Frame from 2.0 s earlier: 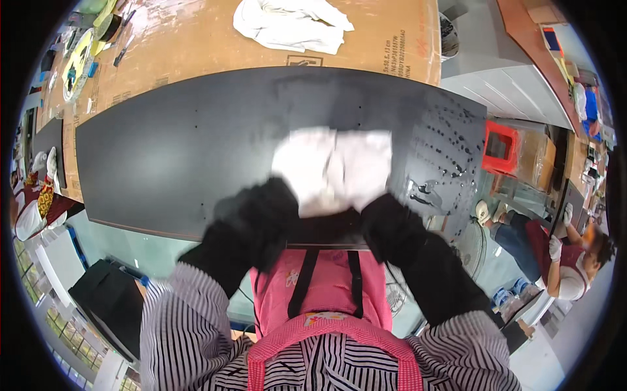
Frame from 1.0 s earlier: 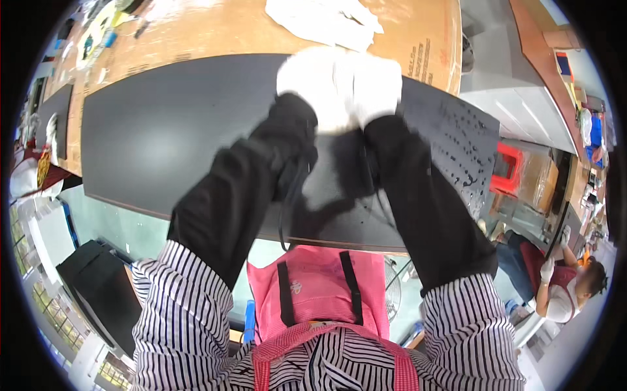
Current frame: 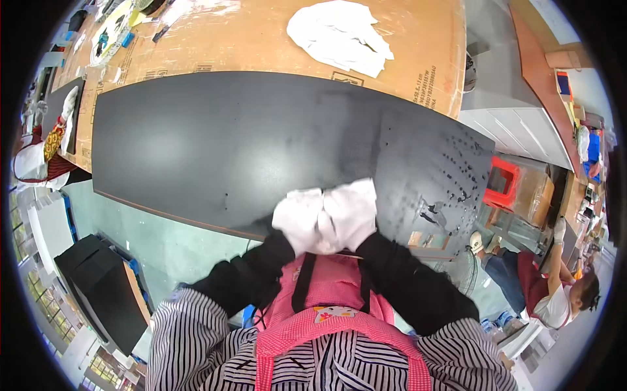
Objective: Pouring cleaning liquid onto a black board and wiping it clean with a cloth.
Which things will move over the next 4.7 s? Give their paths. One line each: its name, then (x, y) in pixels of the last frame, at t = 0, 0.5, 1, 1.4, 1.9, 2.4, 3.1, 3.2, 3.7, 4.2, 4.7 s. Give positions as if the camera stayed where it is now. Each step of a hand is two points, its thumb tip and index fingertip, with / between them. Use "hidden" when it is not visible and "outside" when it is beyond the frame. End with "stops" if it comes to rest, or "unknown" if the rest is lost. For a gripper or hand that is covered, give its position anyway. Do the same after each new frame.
white wiping cloth: (331, 210) (340, 130) (412, 126) (390, 245) (429, 129) (437, 195) (450, 191) (455, 230) (478, 170) (499, 152) (496, 168)
left hand: (325, 213)/(323, 198) (359, 135)/(350, 100) (419, 100)/(416, 97) (395, 244)/(393, 232) (439, 112)/(435, 102) (326, 126)/(318, 103) (314, 136)/(311, 107) (324, 137)/(321, 108) (322, 136)/(319, 105) (327, 134)/(327, 103) (321, 137)/(321, 105)
right hand: (318, 217)/(327, 207) (335, 121)/(347, 115) (424, 98)/(426, 104) (385, 239)/(393, 229) (430, 113)/(435, 111) (408, 186)/(413, 173) (435, 169)/(437, 179) (429, 224)/(429, 221) (469, 150)/(473, 158) (488, 127)/(491, 123) (484, 142)/(492, 149)

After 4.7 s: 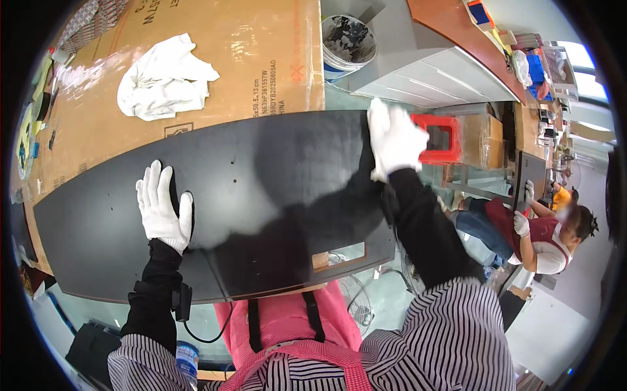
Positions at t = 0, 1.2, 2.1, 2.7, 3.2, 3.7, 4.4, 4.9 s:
white wiping cloth: (398, 139) (398, 166) (397, 137) (394, 127) (391, 110) (368, 146) (347, 144) (309, 206)
right hand: (369, 115)/(386, 119) (385, 142)/(391, 146) (373, 119)/(387, 118) (360, 109)/(375, 115) (369, 94)/(373, 90) (347, 141)/(360, 134) (330, 141)/(341, 133) (279, 233)/(295, 225)

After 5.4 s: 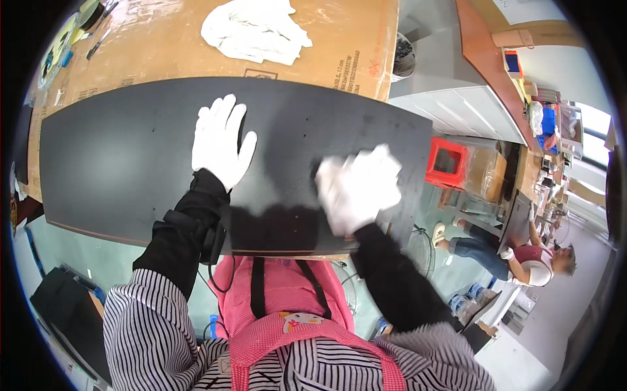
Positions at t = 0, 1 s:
white wiping cloth: (364, 184) (424, 102)
left hand: (256, 131)/(249, 102) (267, 131)/(263, 101)
right hand: (345, 172)/(357, 174) (400, 80)/(404, 74)

